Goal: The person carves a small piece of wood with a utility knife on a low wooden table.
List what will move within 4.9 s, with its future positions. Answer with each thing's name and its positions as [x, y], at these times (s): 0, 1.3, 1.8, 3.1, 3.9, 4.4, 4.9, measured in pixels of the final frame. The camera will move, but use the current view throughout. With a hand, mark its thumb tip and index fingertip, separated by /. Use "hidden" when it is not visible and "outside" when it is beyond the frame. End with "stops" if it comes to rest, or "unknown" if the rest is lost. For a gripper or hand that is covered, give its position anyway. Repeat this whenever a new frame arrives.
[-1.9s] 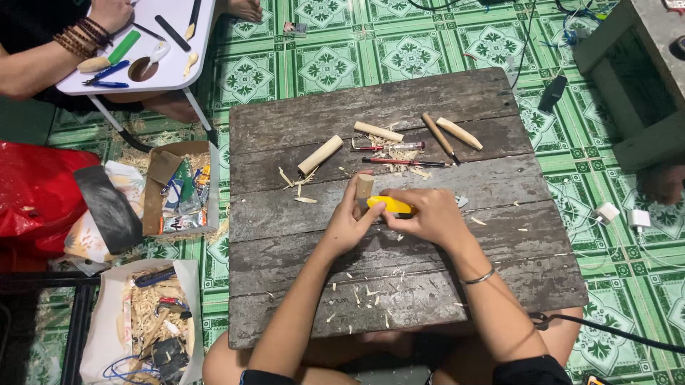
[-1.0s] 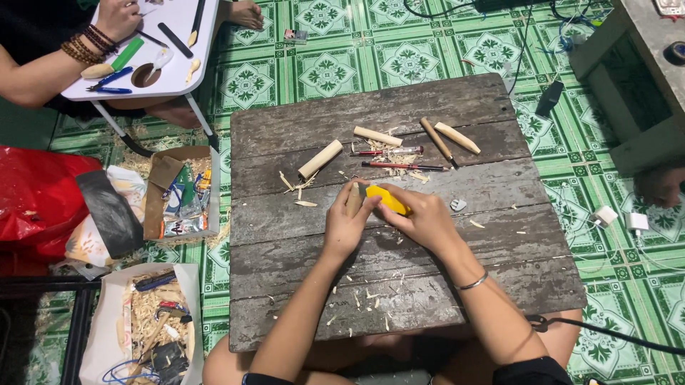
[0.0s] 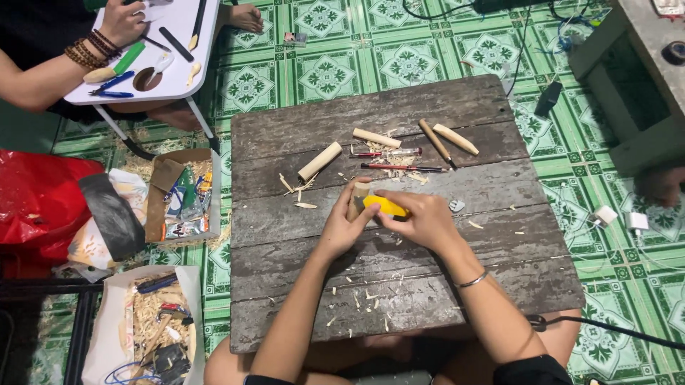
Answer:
left hand: [380, 206]/[371, 180] [382, 203]/[370, 183] [380, 205]/[367, 178] [382, 206]/[371, 178] [380, 208]/[360, 170] [380, 201]/[368, 183] [380, 204]/[369, 186]

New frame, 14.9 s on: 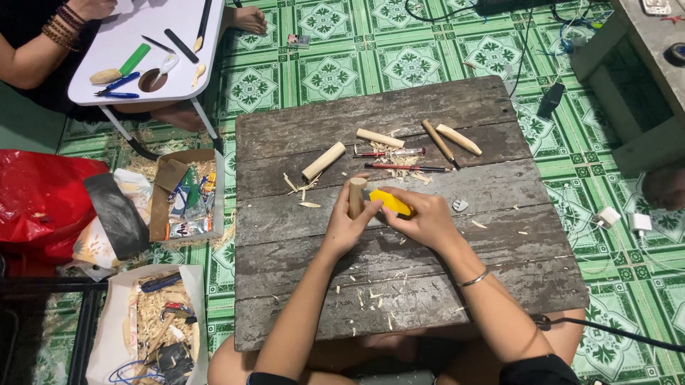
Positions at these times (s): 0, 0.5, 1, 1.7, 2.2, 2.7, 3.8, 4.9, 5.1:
left hand: [386, 200]/[371, 172] [389, 200]/[378, 179] [386, 198]/[375, 179] [389, 205]/[377, 184] [387, 205]/[379, 177] [387, 203]/[375, 182] [385, 201]/[372, 180] [384, 194]/[374, 173] [388, 203]/[373, 167]

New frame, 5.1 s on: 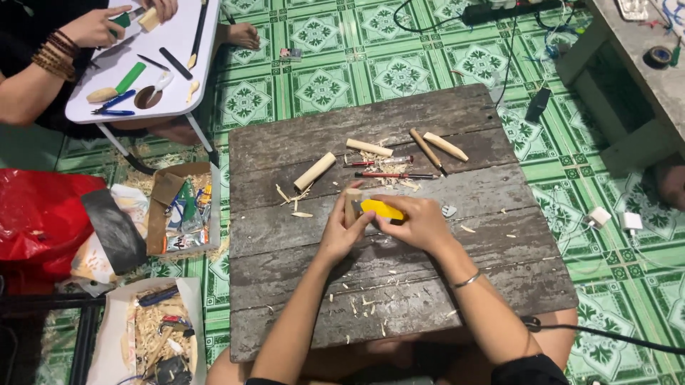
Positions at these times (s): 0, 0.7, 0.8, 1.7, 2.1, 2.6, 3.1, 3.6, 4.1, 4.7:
left hand: [376, 211]/[361, 177] [378, 225]/[363, 187] [378, 224]/[364, 186] [379, 218]/[366, 193] [343, 202]/[349, 193] [371, 223]/[363, 188] [370, 214]/[357, 183] [371, 208]/[359, 190] [368, 216]/[354, 194] [373, 217]/[364, 189]

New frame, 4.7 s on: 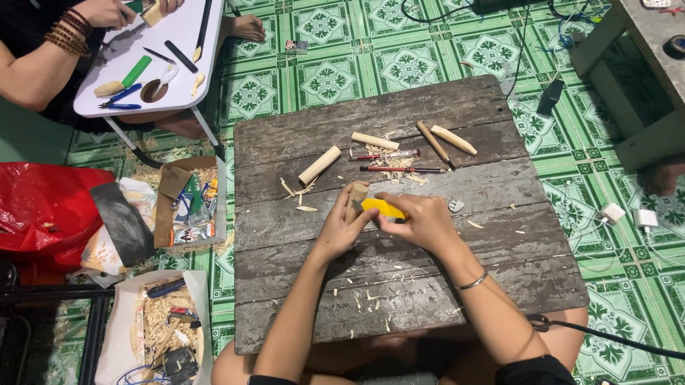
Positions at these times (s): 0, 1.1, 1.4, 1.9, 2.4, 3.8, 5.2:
left hand: [377, 211]/[369, 183] [381, 210]/[372, 187] [374, 204]/[365, 186] [381, 209]/[371, 180] [379, 209]/[368, 187] [368, 196]/[355, 181] [373, 210]/[366, 187]

